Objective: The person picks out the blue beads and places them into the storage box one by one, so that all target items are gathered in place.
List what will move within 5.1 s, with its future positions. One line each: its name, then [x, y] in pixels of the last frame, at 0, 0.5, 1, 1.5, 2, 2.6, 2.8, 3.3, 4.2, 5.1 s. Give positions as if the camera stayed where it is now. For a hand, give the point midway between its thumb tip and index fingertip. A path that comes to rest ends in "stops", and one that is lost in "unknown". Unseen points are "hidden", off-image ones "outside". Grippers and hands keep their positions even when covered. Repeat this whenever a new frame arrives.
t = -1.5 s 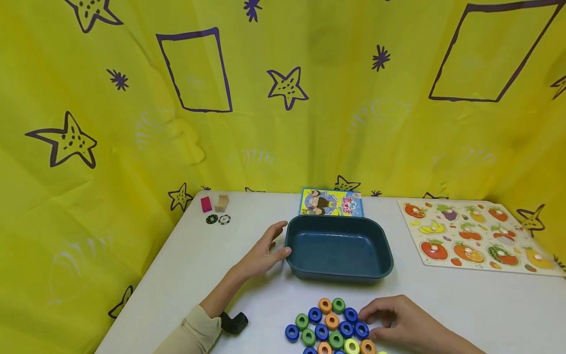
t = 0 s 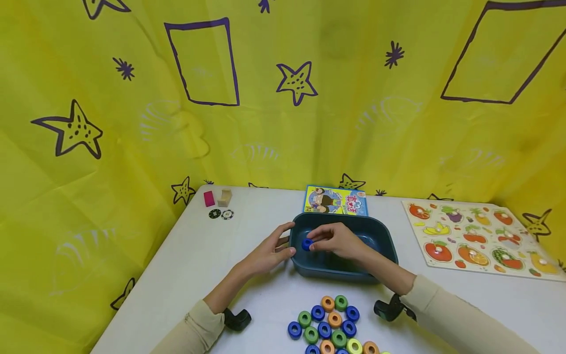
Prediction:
blue ring bead: [352, 314] [352, 314] [352, 314] [352, 314] [354, 312] [324, 253] [315, 245] [316, 251] stops
blue ring bead: [348, 328] [348, 328] [348, 328] [348, 328] [348, 328] [348, 328] [348, 328] [348, 328] [348, 328] [352, 299]
right hand: [314, 243] [311, 250] [333, 265] [359, 310] [358, 314] [332, 254] [321, 246] [321, 250] [355, 317] [359, 296]

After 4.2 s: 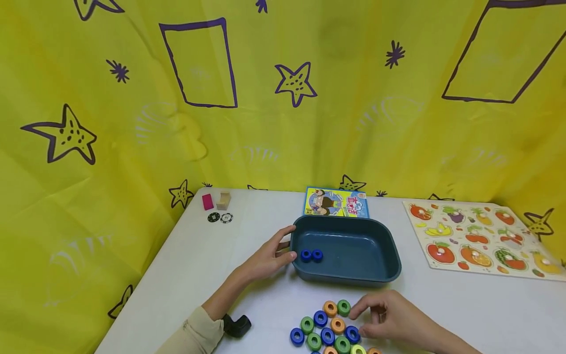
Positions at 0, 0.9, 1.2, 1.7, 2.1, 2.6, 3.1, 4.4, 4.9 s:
blue ring bead: [352, 334] [355, 304] [337, 252] [331, 257] stops
blue ring bead: hidden hidden hidden hidden hidden hidden hidden [366, 289] [341, 250]
right hand: [359, 323] [362, 301] [345, 254] [337, 256] [339, 251] outside outside [373, 289] [347, 250]

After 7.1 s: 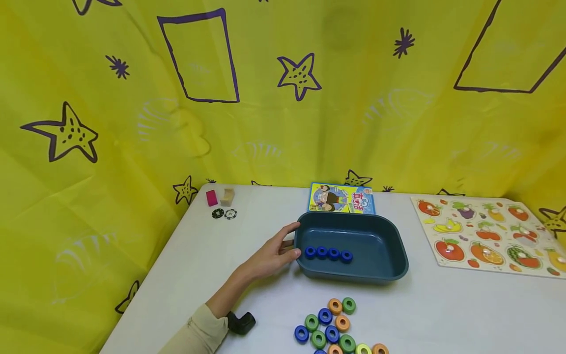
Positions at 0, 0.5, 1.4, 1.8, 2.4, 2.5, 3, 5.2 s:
blue ring bead: hidden hidden [334, 242] [320, 236] [314, 239] stops

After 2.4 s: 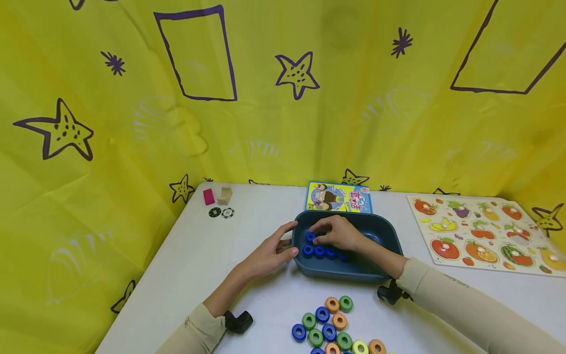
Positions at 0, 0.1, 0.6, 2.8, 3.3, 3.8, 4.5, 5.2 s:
blue ring bead: hidden hidden hidden hidden [343, 273] [323, 236] stops

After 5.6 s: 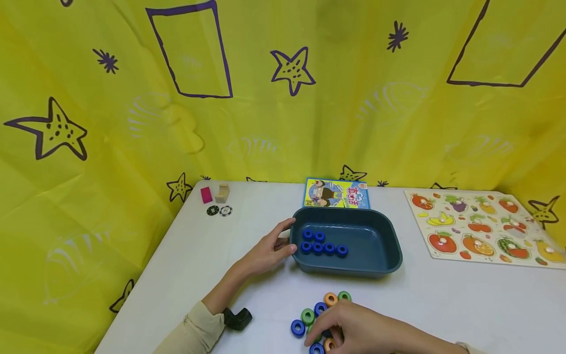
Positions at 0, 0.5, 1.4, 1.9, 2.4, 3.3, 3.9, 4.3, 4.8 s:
blue ring bead: [317, 349] [316, 349] [320, 285] [333, 233] stops
blue ring bead: [298, 327] [298, 327] [298, 327] [298, 327] [298, 327] [298, 327] [298, 327] [312, 280] [346, 233]
right hand: [318, 351] outside [321, 290] [334, 236] [334, 238] [301, 328] [299, 331] [316, 282] [348, 232]

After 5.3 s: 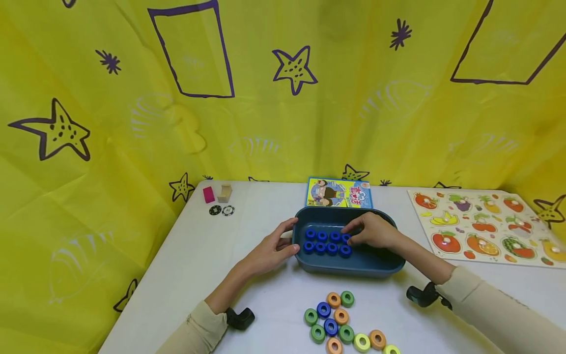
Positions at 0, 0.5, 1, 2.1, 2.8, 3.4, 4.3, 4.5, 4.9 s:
blue ring bead: [324, 310] [324, 310] [324, 310] [327, 277] [338, 255] [337, 262] stops
right hand: [349, 239] [344, 243] [328, 307] [331, 280] [341, 257] [341, 264] [331, 322] [332, 332] [331, 333]

